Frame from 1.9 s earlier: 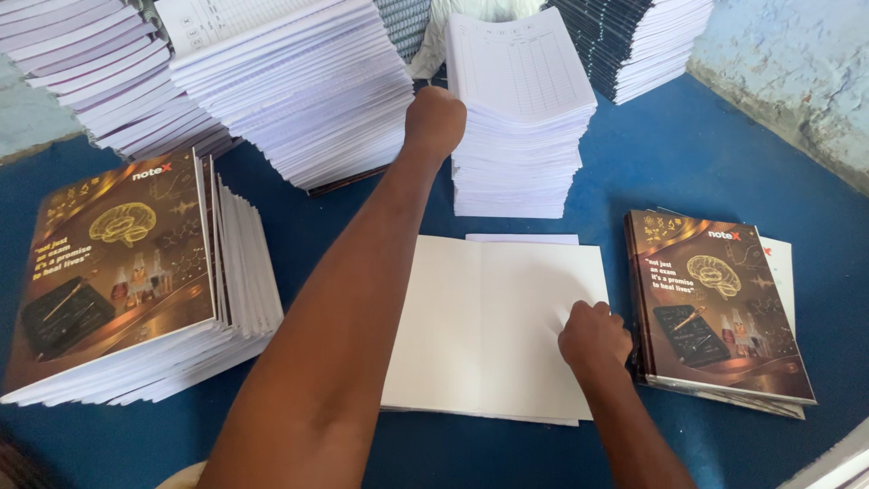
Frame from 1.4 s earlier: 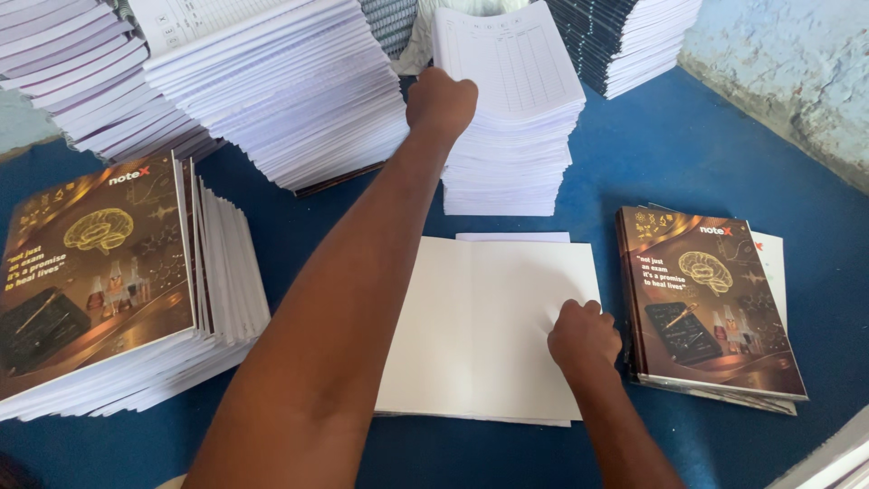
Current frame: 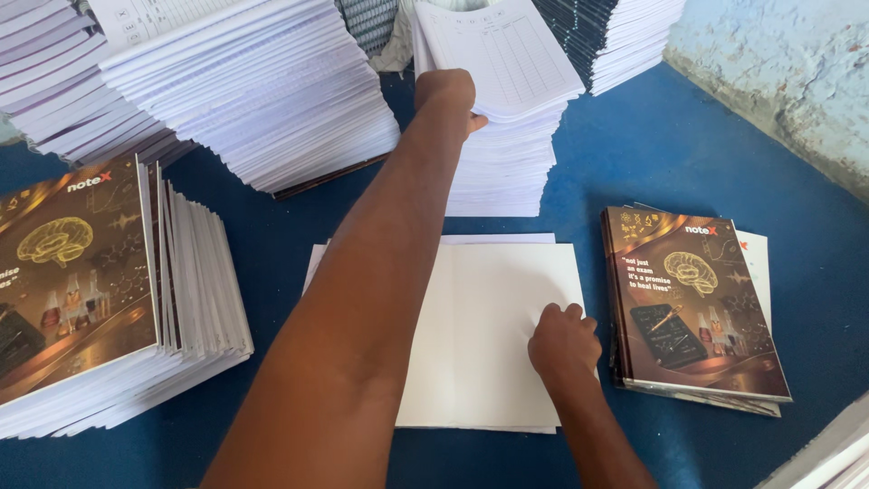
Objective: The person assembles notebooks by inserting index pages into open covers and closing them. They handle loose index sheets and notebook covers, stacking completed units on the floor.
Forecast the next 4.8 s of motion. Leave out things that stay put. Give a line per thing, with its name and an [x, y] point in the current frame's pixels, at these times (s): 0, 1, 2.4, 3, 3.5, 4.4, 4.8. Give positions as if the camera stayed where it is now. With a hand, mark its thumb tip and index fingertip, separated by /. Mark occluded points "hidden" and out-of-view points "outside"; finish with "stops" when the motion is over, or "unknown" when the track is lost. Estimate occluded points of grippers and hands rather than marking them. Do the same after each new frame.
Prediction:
bundle of white index pages: [500, 57] [493, 70] [489, 244] [496, 294] [491, 304] [515, 309] [524, 316]
left hand: [464, 82]/[459, 86] [441, 131]/[445, 113] [424, 340]/[422, 308] [432, 377]/[433, 347] [431, 382]/[432, 354] [451, 387]/[453, 362] [459, 387]/[458, 363]
right hand: [541, 337]/[553, 326] [537, 339]/[549, 327] [543, 340]/[556, 331] [558, 338]/[561, 319] [576, 349]/[583, 347] [565, 319]/[557, 323] [568, 329]/[558, 330]

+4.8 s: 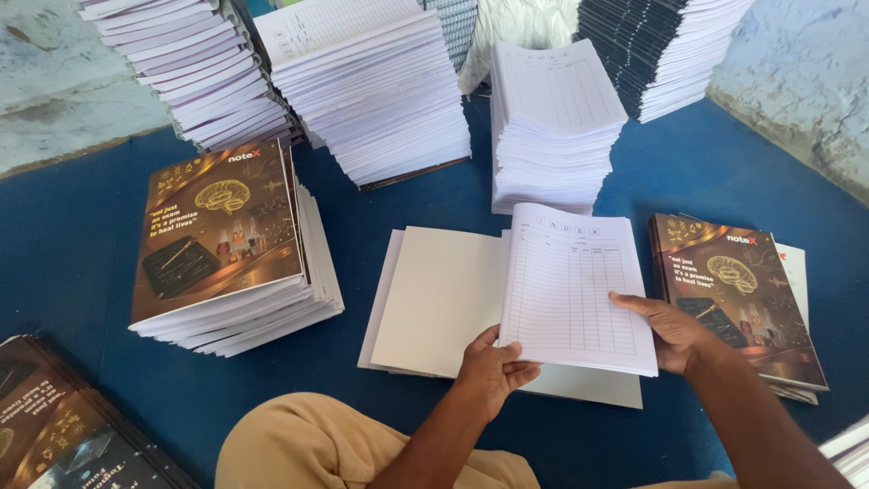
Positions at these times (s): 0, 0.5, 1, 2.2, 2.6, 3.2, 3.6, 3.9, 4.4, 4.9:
brown noteX notebook cover: [481, 310] [481, 310] [481, 310] [481, 304] [481, 305] [478, 303] [478, 301] [474, 293] [486, 280] [520, 270]
left hand: [518, 344]/[513, 330] [518, 344]/[514, 330] [496, 325]/[486, 317] [396, 290]/[389, 279] [401, 282]/[393, 272] [410, 272]/[400, 259] [419, 267]/[415, 260] [431, 241]/[444, 262] [478, 265]/[485, 270] [504, 273]/[511, 290]
right hand: [613, 298]/[601, 306] [605, 307]/[599, 305] [607, 301]/[607, 297] [591, 304]/[596, 296] [588, 305]/[593, 298] stops

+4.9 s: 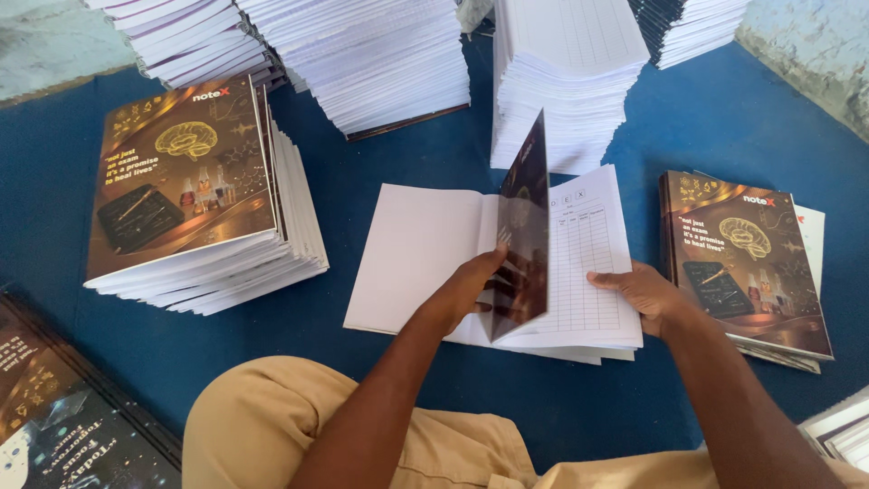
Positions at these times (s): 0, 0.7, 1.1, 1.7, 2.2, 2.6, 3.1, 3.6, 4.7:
bundle of white index pages: [577, 265] hidden hidden hidden [580, 105] [592, 146] [596, 162] stops
brown noteX notebook cover: [521, 238] [559, 248] [559, 242] [557, 230] [564, 222] [574, 238] [576, 242] stops
left hand: [504, 243]/[511, 262] [497, 294]/[515, 261] [489, 264]/[484, 247] [490, 243]/[496, 230] [493, 242]/[498, 225] [495, 247]/[502, 229] [496, 251]/[502, 226] [495, 253]/[501, 227] [496, 253]/[505, 233]
right hand: [590, 277]/[592, 269] [594, 274]/[589, 276] [593, 272]/[588, 269] [609, 267]/[611, 255] [604, 270]/[603, 248] [599, 266]/[598, 247] [606, 275]/[614, 257] [607, 264]/[608, 256] [610, 271]/[612, 265]

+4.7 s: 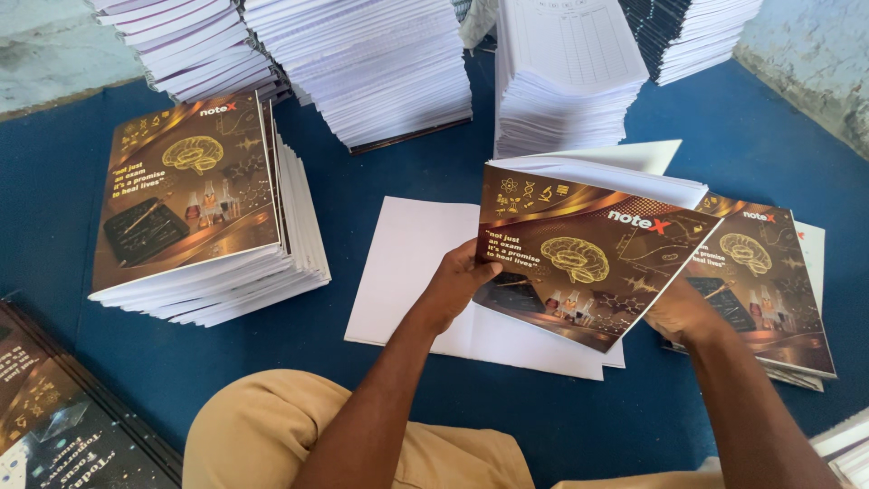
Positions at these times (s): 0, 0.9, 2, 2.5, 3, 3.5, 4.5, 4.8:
brown noteX notebook cover: [581, 258] [581, 254] [559, 254] [564, 255] [562, 262] [552, 251] [290, 134] [225, 141]
left hand: [498, 266]/[507, 246] [500, 269]/[510, 251] [497, 261]/[503, 254] [502, 256]/[510, 254] [518, 278]/[517, 268] [506, 271]/[511, 260] [236, 182]/[240, 164] [175, 181]/[184, 164]
right hand: [612, 285]/[614, 278] [610, 289]/[610, 265] [601, 247]/[604, 221] [609, 246]/[605, 238] [605, 253]/[602, 243] [622, 236]/[599, 245] [584, 260]/[567, 280] [584, 265]/[569, 285]

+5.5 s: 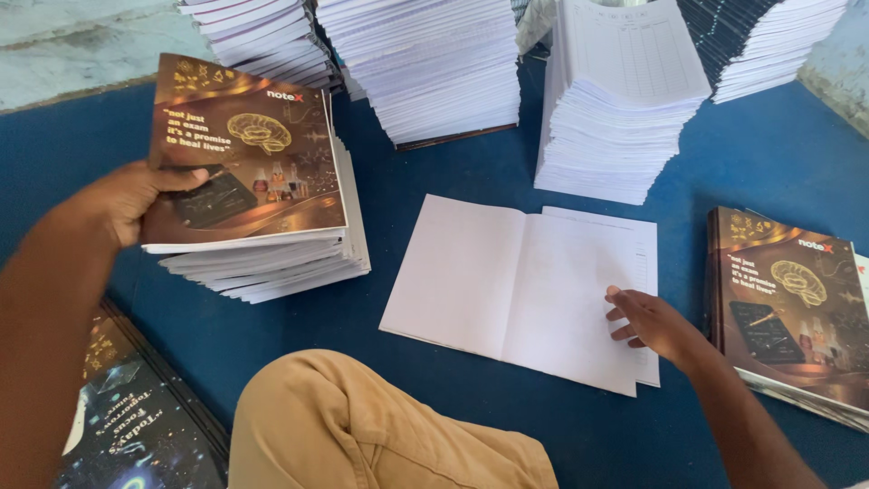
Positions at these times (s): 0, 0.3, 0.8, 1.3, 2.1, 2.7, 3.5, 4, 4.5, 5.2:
brown noteX notebook cover: [798, 303] [798, 303] [798, 303] [798, 303] [798, 303] [798, 303] [798, 303] [798, 303] [800, 308] [773, 304]
left hand: [201, 176]/[201, 168] [211, 181]/[204, 174] [217, 188]/[189, 182] [221, 194]/[185, 184] [222, 200]/[187, 160] [355, 161]/[340, 125] [500, 272]/[493, 243] [522, 327]/[520, 283] [519, 321]/[514, 278] [522, 317]/[516, 276]
right hand: [613, 291]/[613, 303] [609, 291]/[611, 301] [609, 292]/[611, 300] [604, 294]/[607, 299] [600, 300]/[606, 302] [597, 299]/[603, 303] [600, 301]/[607, 302] [622, 297]/[633, 281] [682, 305]/[763, 284] [703, 311]/[720, 308]

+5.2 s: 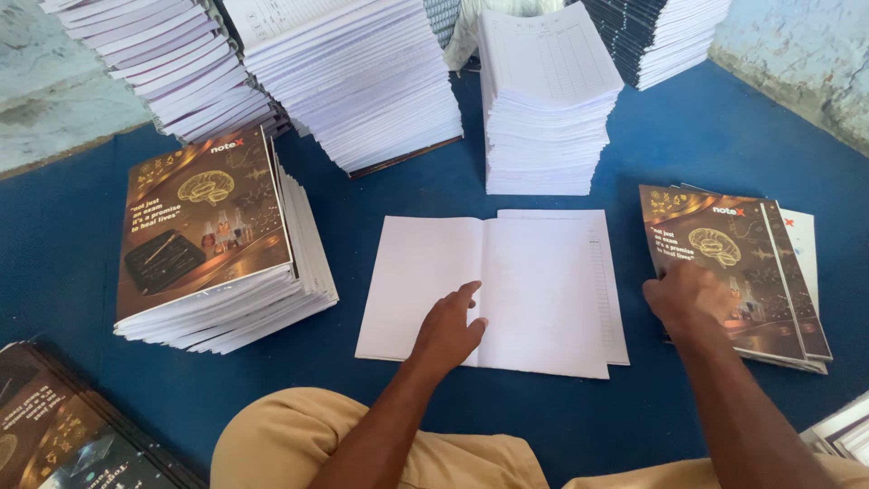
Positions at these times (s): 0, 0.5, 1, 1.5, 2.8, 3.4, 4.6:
brown noteX notebook cover: [717, 272] [712, 272] [669, 273] [639, 271] [585, 282] [554, 283] [563, 276]
left hand: [481, 324]/[472, 284] [482, 322]/[473, 284] [489, 321]/[484, 285] [522, 311]/[512, 293] [530, 326]/[532, 314] [501, 331]/[502, 317] [505, 335]/[491, 328]
right hand: [654, 289]/[671, 283] [658, 282]/[675, 287] [602, 285]/[627, 275] [571, 290]/[593, 283] [536, 286]/[559, 294] [569, 291]/[606, 291] [611, 275]/[626, 258]

